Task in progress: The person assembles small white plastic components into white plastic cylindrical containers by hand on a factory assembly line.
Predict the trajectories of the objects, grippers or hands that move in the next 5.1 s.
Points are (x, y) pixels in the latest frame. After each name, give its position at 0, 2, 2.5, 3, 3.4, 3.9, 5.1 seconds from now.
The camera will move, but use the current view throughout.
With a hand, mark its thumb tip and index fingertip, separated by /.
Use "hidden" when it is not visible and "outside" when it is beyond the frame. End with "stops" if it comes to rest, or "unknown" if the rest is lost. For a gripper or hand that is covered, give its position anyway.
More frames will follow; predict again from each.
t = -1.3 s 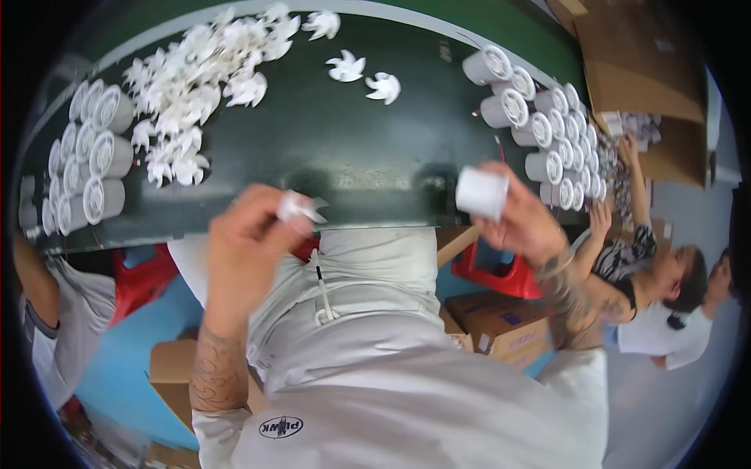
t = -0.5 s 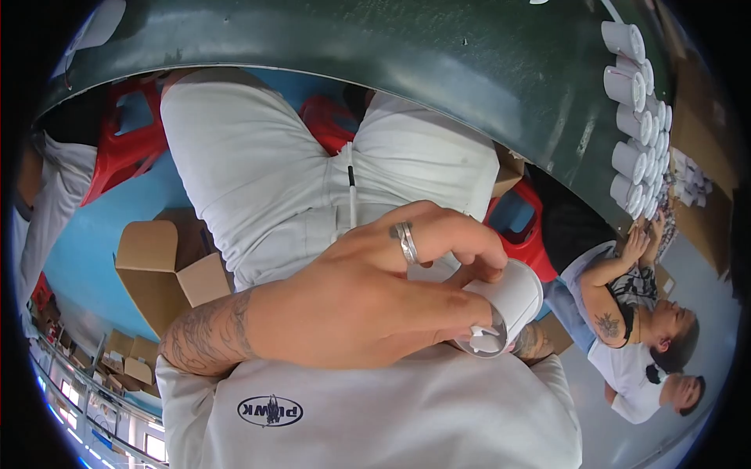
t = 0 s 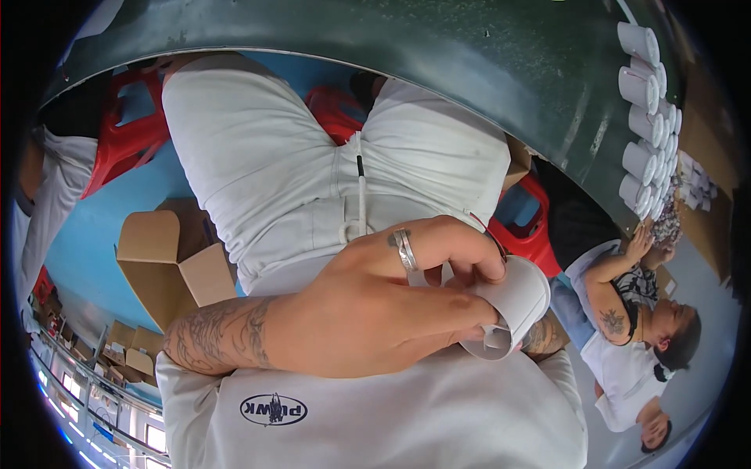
white cylindrical fan housing: (508, 305) (477, 292) (426, 226) (98, 36) hidden hidden hidden
white plastic fan blade: (490, 338) (453, 314) (433, 221) hidden hidden hidden hidden
white cylindrical fan housing: (638, 88) (638, 88) (638, 88) (638, 88) (619, 78) (603, 91) (524, 287)
white plastic fan blade: outside outside outside outside outside outside (505, 334)
left hand: (469, 334)/(475, 320) (419, 296)/(434, 261) (409, 252)/(419, 157) unknown
right hand: (452, 355)/(416, 289) (469, 310)/(429, 271) (456, 229)/(437, 169) (629, 150)/(655, 140) (623, 95)/(635, 86) (610, 91)/(591, 73) (477, 302)/(456, 263)

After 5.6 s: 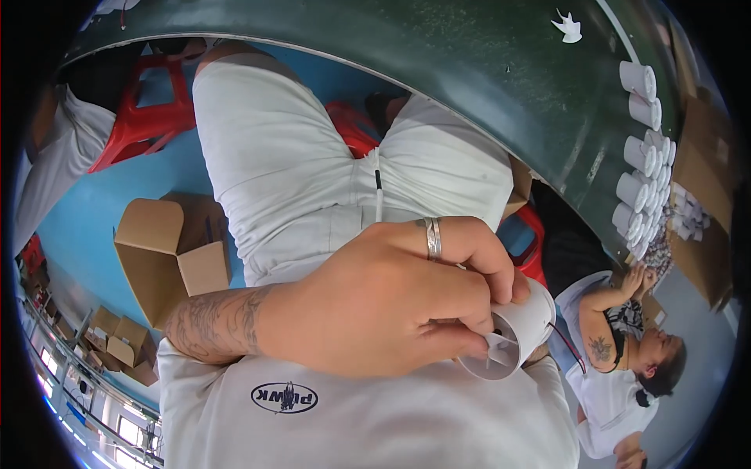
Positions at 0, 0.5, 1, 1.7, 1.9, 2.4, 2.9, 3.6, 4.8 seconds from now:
white cylindrical fan housing: (512, 328) (493, 340) (493, 317) (497, 284) (497, 290) (488, 278) (488, 307) (518, 200) (511, 57)
white plastic fan blade: (493, 347) (466, 356) (469, 320) (470, 282) (473, 290) (461, 281) (463, 309) (517, 206) (524, 62)
left hand: (474, 348)/(474, 331) (455, 359)/(419, 326) (462, 345)/(440, 287) (453, 323)/(466, 308) (461, 316)/(478, 297) (444, 288)/(453, 255) (464, 310)/(458, 260) (515, 250)/(553, 147) (499, 88)/(509, 42)
right hand: (500, 312)/(481, 292) (498, 302)/(477, 320) (516, 345)/(503, 287) (505, 274)/(469, 260) (466, 242)/(435, 269) (487, 234)/(434, 260) (459, 267)/(428, 283) (510, 185)/(465, 151) (541, 65)/(540, 60)

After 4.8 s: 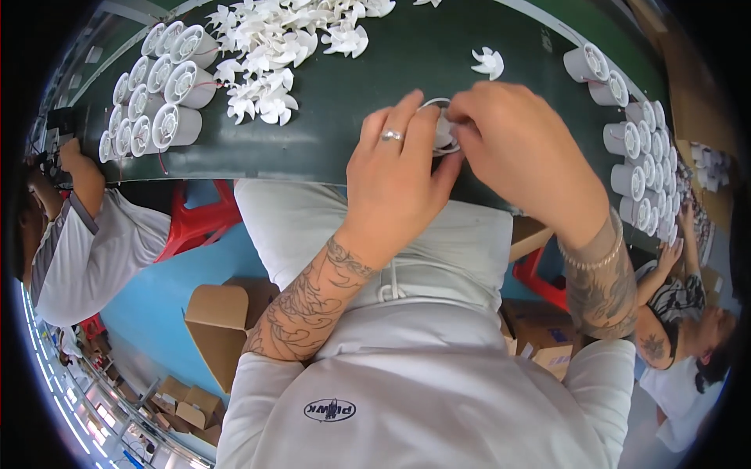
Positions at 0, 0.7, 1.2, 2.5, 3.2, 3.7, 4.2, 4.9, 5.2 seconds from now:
white cylindrical fan housing: (439, 127) (441, 96) (414, 113) (546, 249) (537, 340) (530, 331) (515, 336) (511, 332) (498, 328)
white plastic fan blade: (442, 131) (448, 108) (377, 85) (419, 211) (495, 361) (484, 363) (461, 365) (444, 351) (457, 344)
left hand: (447, 152)/(434, 114) (461, 121)/(448, 84) (380, 90)/(370, 76) (425, 228)/(424, 182) (471, 372)/(483, 358) (457, 364)/(462, 344) (443, 365)/(433, 348) (443, 369)/(430, 318) (421, 338)/(431, 295)
right hand: (466, 121)/(467, 114) (480, 107)/(483, 102) (427, 149)/(448, 84) (556, 225)/(541, 207) (535, 320)/(505, 323) (522, 337)/(491, 298) (522, 337)/(469, 315) (492, 306)/(448, 332) (487, 304)/(454, 356)

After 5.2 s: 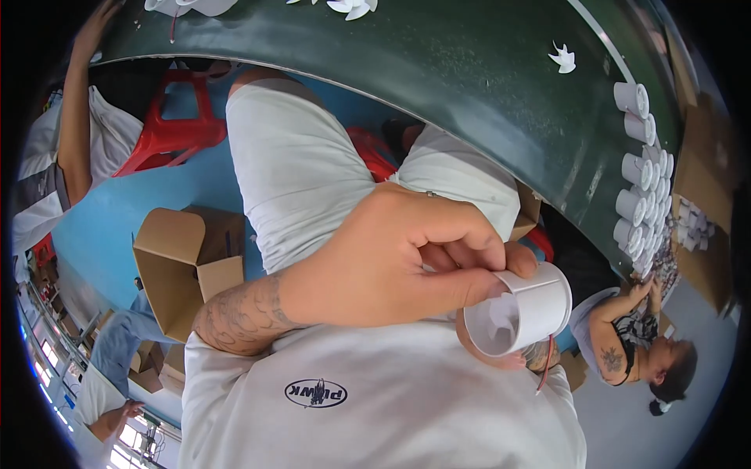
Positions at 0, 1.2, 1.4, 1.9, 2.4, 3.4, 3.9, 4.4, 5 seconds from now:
white cylindrical fan housing: (202, 5) (202, 5) outside hidden (130, 1) stops
white cylindrical fan housing: (518, 308) outside outside outside outside stops
white cylindrical fan housing: (630, 206) (630, 206) (622, 158) (596, 162) (590, 159) (592, 238) (592, 269) (571, 299) (561, 202)
white plastic fan blade: (563, 57) (563, 57) (563, 57) (563, 57) (563, 57) (566, 154) (563, 222) (552, 299) (707, 124)
left hand: (459, 306)/(486, 260) (181, 1)/outside outside unknown
right hand: (526, 282)/(499, 331) (624, 179)/(652, 182) (616, 161)/(634, 160) (595, 180)/(603, 167) (598, 167)/(586, 147) (605, 251)/(606, 214) (617, 227)/(580, 294) (598, 288)/(560, 324) (568, 208)/(568, 183)

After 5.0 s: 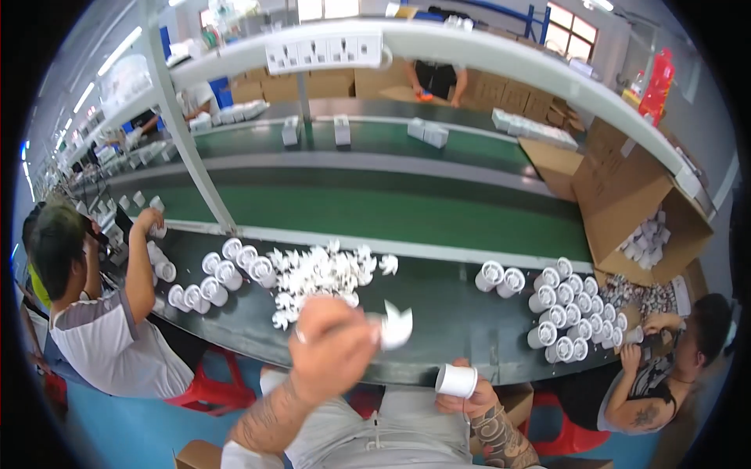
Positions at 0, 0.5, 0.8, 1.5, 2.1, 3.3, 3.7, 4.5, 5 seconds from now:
white cylindrical fan housing: (456, 381) (449, 363) (457, 360) (445, 368) (455, 383) (437, 448) (433, 449) (217, 323) (218, 306)
white plastic fan blade: (394, 326) outside hidden hidden hidden hidden hidden hidden hidden
white plastic fan blade: hidden hidden hidden hidden (401, 362) (408, 452) (408, 451) hidden hidden
white cylindrical fan housing: (489, 276) (489, 276) (489, 276) (489, 276) (489, 276) (489, 276) (489, 276) (489, 276) (469, 308)
left hand: (375, 328)/(375, 323) (429, 15)/(421, 9) (403, 203)/(405, 182) (399, 286)/(403, 273) (399, 365)/(405, 354) (405, 453)/(393, 443) (400, 452)/(402, 430) (231, 327)/(210, 315) (340, 318)/(336, 295)
right hand: (470, 380)/(457, 368) (463, 365)/(450, 347) (466, 364)/(456, 345) (458, 371)/(447, 349) (466, 379)/(456, 361) (444, 433)/(423, 434) (430, 439)/(428, 462) (488, 323)/(495, 301) (474, 312)/(476, 293)

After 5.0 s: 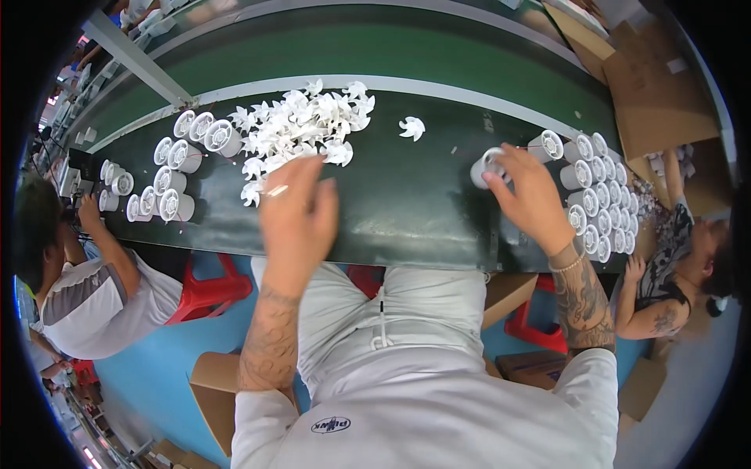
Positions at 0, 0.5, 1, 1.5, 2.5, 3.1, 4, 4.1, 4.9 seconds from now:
white cylindrical fan housing: (490, 169) (474, 196) (471, 208) (468, 296) (444, 333) (436, 328) (192, 206) stops
white plastic fan blade: (412, 128) (401, 132) (390, 193) (452, 310) (446, 356) hidden hidden hidden hidden
white cylindrical fan housing: (546, 147) (546, 147) (546, 147) (546, 147) (546, 147) (546, 147) (539, 150) (529, 151) (490, 201)
white plastic fan blade: hidden hidden hidden hidden hidden hidden (359, 101) (359, 101) (375, 81)
left hand: (322, 184)/(314, 152) (409, 139)/(402, 128) (389, 200)/(389, 187) (430, 304)/(440, 292) (439, 354)/(419, 342) (435, 354)/(438, 298) (207, 226)/(187, 229) (219, 232)/(206, 237) (373, 87)/(375, 67)
right hand: (495, 175)/(500, 152) (475, 195)/(463, 184) (467, 211)/(457, 198) (502, 285)/(463, 263) (485, 338)/(442, 318) (477, 311)/(449, 295) (545, 147)/(533, 138) (537, 151)/(524, 141) (488, 203)/(474, 195)

